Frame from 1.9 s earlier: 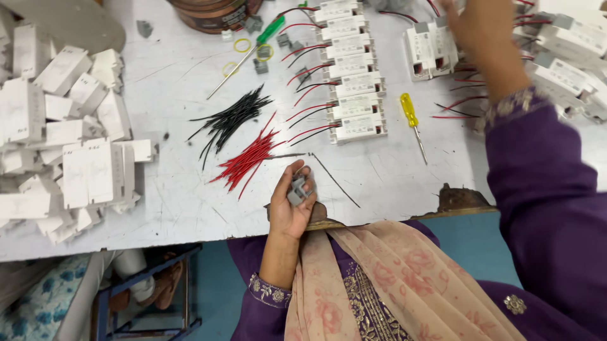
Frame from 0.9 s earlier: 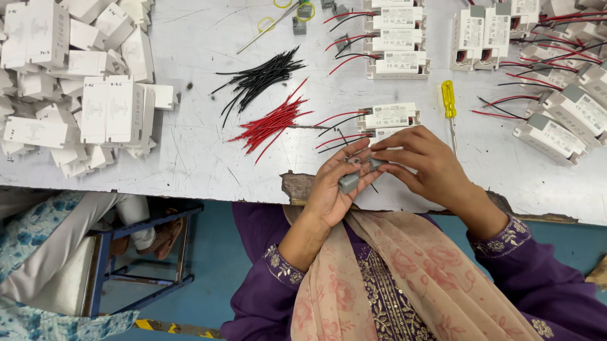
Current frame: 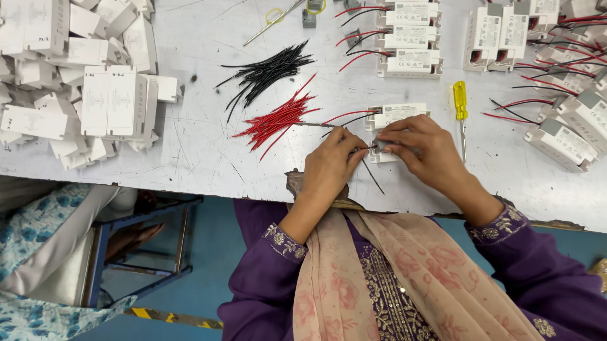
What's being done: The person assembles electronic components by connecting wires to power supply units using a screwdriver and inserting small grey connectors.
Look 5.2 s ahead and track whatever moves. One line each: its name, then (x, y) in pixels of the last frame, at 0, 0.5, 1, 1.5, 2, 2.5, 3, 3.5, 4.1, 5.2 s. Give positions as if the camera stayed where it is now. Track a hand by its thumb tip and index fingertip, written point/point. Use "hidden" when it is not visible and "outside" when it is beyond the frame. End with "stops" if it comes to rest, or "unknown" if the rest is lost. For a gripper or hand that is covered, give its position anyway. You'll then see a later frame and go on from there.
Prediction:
white power supply unit with wires: (394, 150) (395, 148) (398, 151) (402, 146) (404, 152) (403, 153) (405, 156) (554, 14) (530, 22) (530, 22)
small grey connector: (378, 146) (381, 148) (383, 148) (386, 149) (389, 156) (389, 158) (381, 147) (447, 82) outside outside
handful of small grey connectors: hidden hidden hidden hidden hidden hidden (354, 151) (347, 167) (333, 162) (364, 145)
left hand: (367, 152)/(362, 148) (368, 151)/(364, 147) (368, 151)/(363, 148) (388, 166)/(372, 135) (387, 165)/(376, 145) (386, 161)/(377, 149) (381, 153)/(369, 157) (357, 142)/(371, 144) (328, 138)/(345, 135) (334, 126)/(362, 122)
right hand: (387, 150)/(378, 135) (382, 153)/(378, 141) (375, 155)/(371, 133) (383, 161)/(384, 132) (380, 166)/(386, 143) (379, 161)/(389, 144) (399, 171)/(402, 135) (525, 16)/outside (443, 77)/(481, 39) (396, 155)/(393, 129)

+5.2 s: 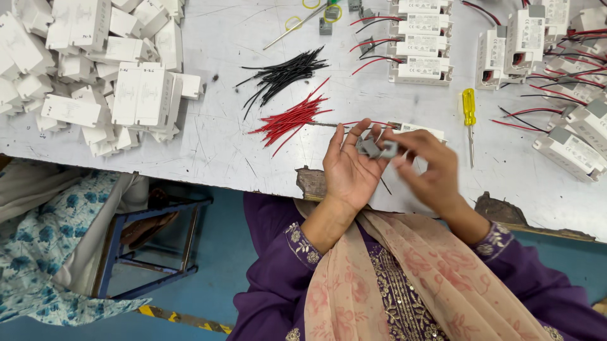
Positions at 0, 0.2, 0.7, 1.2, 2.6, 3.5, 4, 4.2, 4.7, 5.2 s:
white power supply unit with wires: (419, 135) (419, 135) (410, 138) (409, 137) (415, 133) (400, 135) (401, 137) (413, 143) (585, 18) (551, 42)
small grey connector: (388, 149) (423, 127) (399, 126) (391, 131) (401, 137) (389, 137) (392, 138) (403, 133) (480, 76) (571, 8)
handful of small grey connectors: (368, 148) (360, 152) hidden hidden (360, 141) (364, 144) (366, 146) (357, 140) (349, 138) (362, 146)
left hand: (340, 129)/(366, 126) (353, 127)/(364, 134) (384, 134)/(380, 130) (384, 140)/(379, 136) (387, 144)/(382, 128) (385, 149)/(379, 134) (390, 150)/(376, 141) (377, 140)/(376, 137) (351, 115)/(362, 121) (383, 139)/(380, 138)
right hand: (397, 156)/(395, 132) (428, 136)/(423, 117) (401, 135)/(396, 119) (396, 140)/(389, 126) (397, 148)/(400, 123) (377, 149)/(388, 133) (382, 151)/(389, 126) (406, 159)/(415, 124) (546, 27)/outside (403, 13)/outside

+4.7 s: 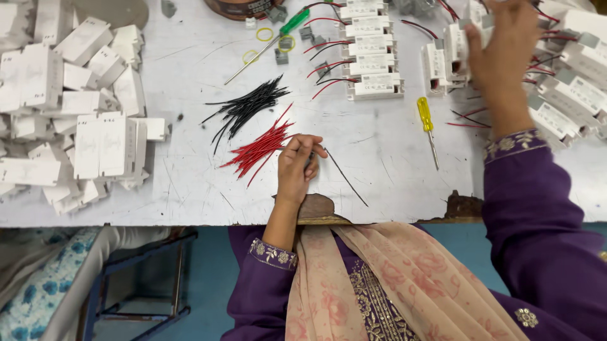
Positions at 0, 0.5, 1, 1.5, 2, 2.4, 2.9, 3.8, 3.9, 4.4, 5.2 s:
white power supply unit with wires: (493, 33) (467, 59) stops
white power supply unit with wires: (376, 86) (376, 86) (374, 136) (374, 157) (374, 157) (374, 157) (374, 168) (377, 173) (377, 173) (377, 174) (366, 169)
white power supply unit with wires: (372, 65) (372, 65) (370, 115) (361, 137) stops
white power supply unit with wires: (370, 46) (359, 55) (368, 97) (364, 116) stops
white power supply unit with wires: (366, 27) (361, 36) (368, 77) (366, 97) stops
white power supply unit with wires: (362, 9) (358, 19) (365, 58) (363, 79) stops
small grey connector: (413, 94) (478, 27) (478, 27) hidden hidden hidden hidden hidden hidden hidden hidden
small grey connector: hidden hidden hidden (340, 176) (350, 175) (361, 177) (367, 163) (362, 171) (363, 171) (363, 172) (371, 156)
handful of small grey connectors: (309, 161) (323, 167) (320, 164) hidden hidden hidden hidden hidden hidden hidden hidden
left hand: (308, 140)/(320, 143) (340, 159)/(339, 157) (305, 144)/(329, 141) (299, 159)/(338, 146) (352, 181)/(351, 171) (356, 182)/(356, 165) (347, 168)/(344, 166) (350, 177)/(345, 176) (350, 177)/(345, 176) (350, 178)/(347, 176) (349, 168)/(346, 158)
right hand: (468, 39)/(482, 13) (344, 37)/(349, 9) (350, 76)/(356, 50) (343, 188)/(336, 164) (360, 192)/(351, 171) (377, 182)/(371, 167) (371, 169)/(363, 154) (367, 179)/(358, 164) (367, 179)/(358, 163) (368, 178)/(359, 163) (386, 150)/(372, 144)

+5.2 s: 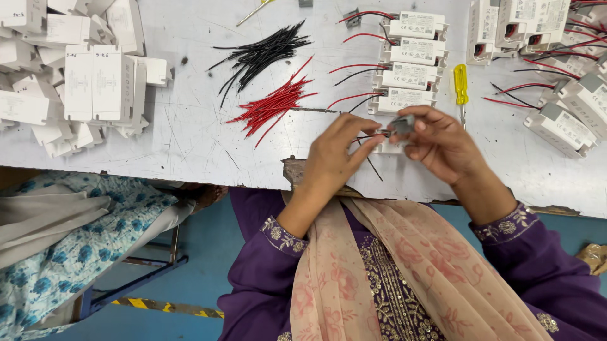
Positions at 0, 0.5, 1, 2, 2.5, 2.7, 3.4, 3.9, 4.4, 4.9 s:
small grey connector: (402, 126) (391, 133) (387, 140) (415, 110) (411, 112) (409, 111) (392, 114) (353, 107) outside hidden
small grey connector: hidden hidden hidden hidden (345, 151) (330, 140) (332, 136) (299, 136) (308, 135) (356, 134)
left hand: (380, 138)/(377, 126) (367, 140)/(365, 135) (367, 143)/(365, 139) (365, 145)/(363, 141) (362, 141)/(359, 135) (295, 114)/(343, 106) (309, 123)/(341, 105) (304, 131)/(315, 117) (316, 132)/(327, 121) (340, 138)/(369, 115)
right hand: (421, 121)/(405, 112) (395, 143)/(389, 121) (389, 149)/(382, 131) (434, 104)/(408, 101) (430, 106)/(408, 101) (423, 110)/(408, 98) (410, 110)/(390, 104) (361, 113)/(351, 94) (299, 6)/outside (388, 134)/(371, 132)

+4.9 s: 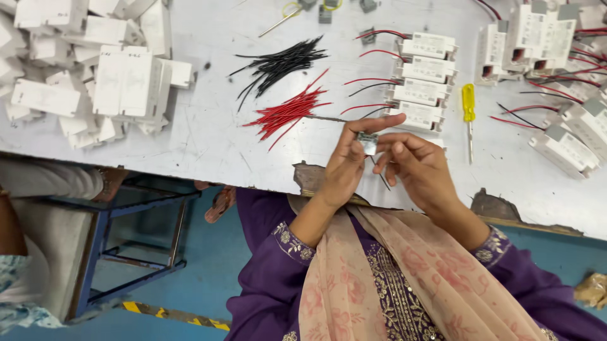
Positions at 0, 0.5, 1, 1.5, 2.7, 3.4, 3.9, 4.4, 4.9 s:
white power supply unit with wires: (417, 147) (417, 147) (409, 156) (407, 156) (407, 152) (403, 144) (415, 143) (499, 102) (557, 2)
small grey connector: (367, 144) (417, 132) (392, 153) (391, 153) (394, 159) (392, 160) hidden hidden hidden
left hand: (354, 146)/(380, 126) (392, 153)/(389, 125) (378, 158)/(374, 154) (378, 159)/(375, 155) (389, 167)/(382, 141) (393, 161)/(382, 146) (382, 161)/(385, 144) (386, 153)/(374, 128) (373, 162)/(372, 151)
right hand: (397, 146)/(381, 143) (421, 143)/(417, 131) (396, 159)/(389, 144) (392, 161)/(387, 147) (385, 167)/(389, 137) (378, 162)/(384, 141) (383, 159)/(390, 139) (467, 112)/(494, 94) (530, 27)/outside

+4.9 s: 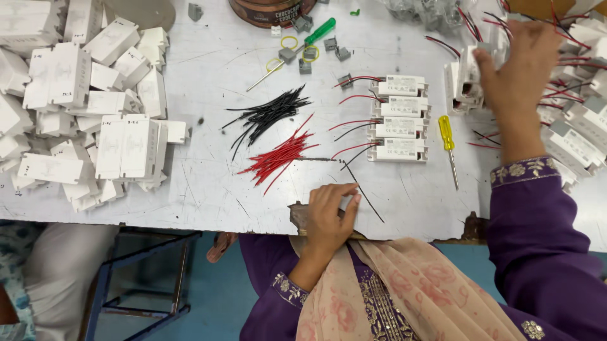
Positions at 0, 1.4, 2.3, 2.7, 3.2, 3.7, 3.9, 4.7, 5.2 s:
white power supply unit with wires: (493, 47) (470, 82) stops
white power supply unit with wires: (398, 150) (398, 150) (398, 150) (398, 150) (398, 150) (398, 150) (394, 159) (394, 185) (396, 185)
handful of small grey connectors: hidden (410, 132) (347, 211) (325, 221) (348, 185) (353, 151) (354, 159) (355, 186) (356, 189)
small grey connector: hidden (419, 110) (370, 150) (371, 143) (385, 170) (392, 136) (387, 147) (377, 181) (379, 181)
left hand: (357, 196)/(355, 186) (344, 72)/(351, 58) (333, 192)/(346, 186) (315, 213)/(324, 199) (375, 184)/(369, 167) (372, 153)/(366, 148) (369, 157)/(363, 151) (369, 187)/(364, 183) (370, 187)/(365, 185)
right hand: (479, 63)/(503, 37) (429, 115)/(417, 107) (386, 162)/(385, 149) (377, 147)/(367, 135) (398, 167)/(389, 159) (400, 145)/(395, 130) (394, 150)/(388, 136) (384, 186)/(373, 172) (381, 189)/(374, 175)

